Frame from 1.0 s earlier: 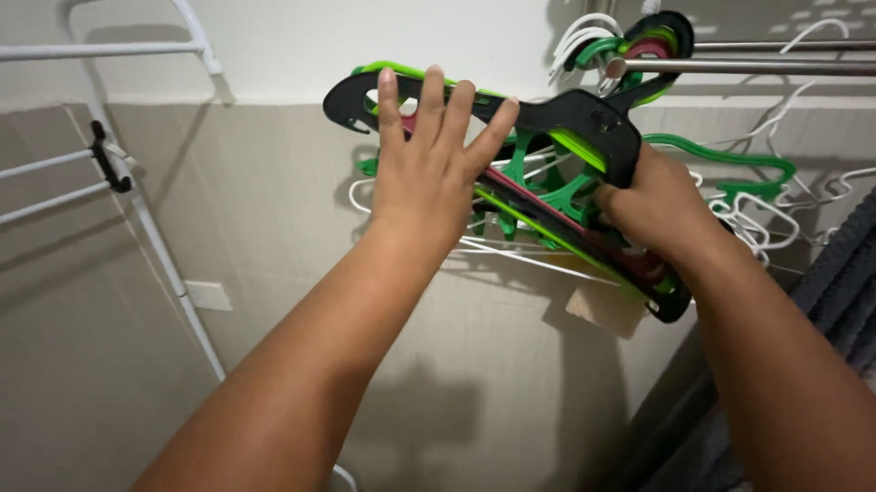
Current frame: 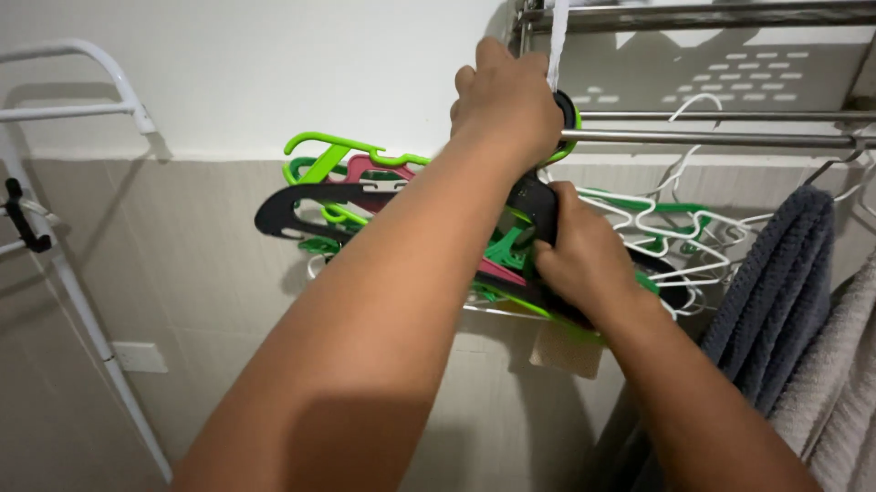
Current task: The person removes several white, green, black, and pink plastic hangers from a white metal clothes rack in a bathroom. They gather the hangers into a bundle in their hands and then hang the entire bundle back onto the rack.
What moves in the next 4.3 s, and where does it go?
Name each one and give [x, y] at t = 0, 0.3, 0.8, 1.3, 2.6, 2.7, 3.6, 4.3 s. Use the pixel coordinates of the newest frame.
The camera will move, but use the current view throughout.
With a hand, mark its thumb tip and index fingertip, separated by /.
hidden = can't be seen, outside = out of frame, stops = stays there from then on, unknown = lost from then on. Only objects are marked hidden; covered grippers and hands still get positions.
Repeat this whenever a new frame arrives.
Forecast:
bundle of black, green and pink plastic hangers: [504, 232] [517, 250] [495, 245] [407, 265] hidden hidden hidden hidden
left hand: [542, 114]/[539, 81] [543, 129]/[532, 74] [506, 139]/[527, 84] [443, 414]/[435, 375] outside outside unknown
right hand: [541, 246]/[553, 193] [554, 250]/[565, 196] [538, 267]/[532, 193] [485, 415]/[464, 382] outside outside outside unknown

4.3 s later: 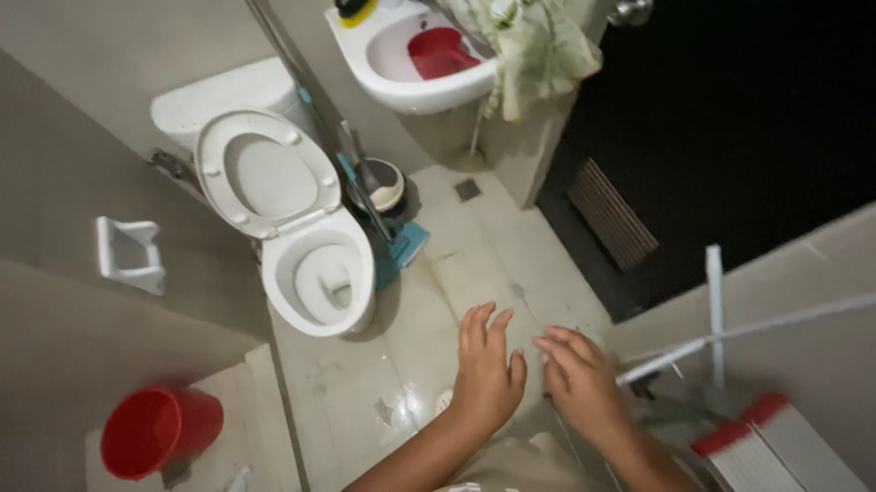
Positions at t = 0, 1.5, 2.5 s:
left hand: [517, 354]/[507, 313] [468, 178]/[447, 138] [432, 120]/[408, 86]
right hand: [550, 360]/[540, 341] [485, 169]/[479, 144] [446, 128]/[436, 117]

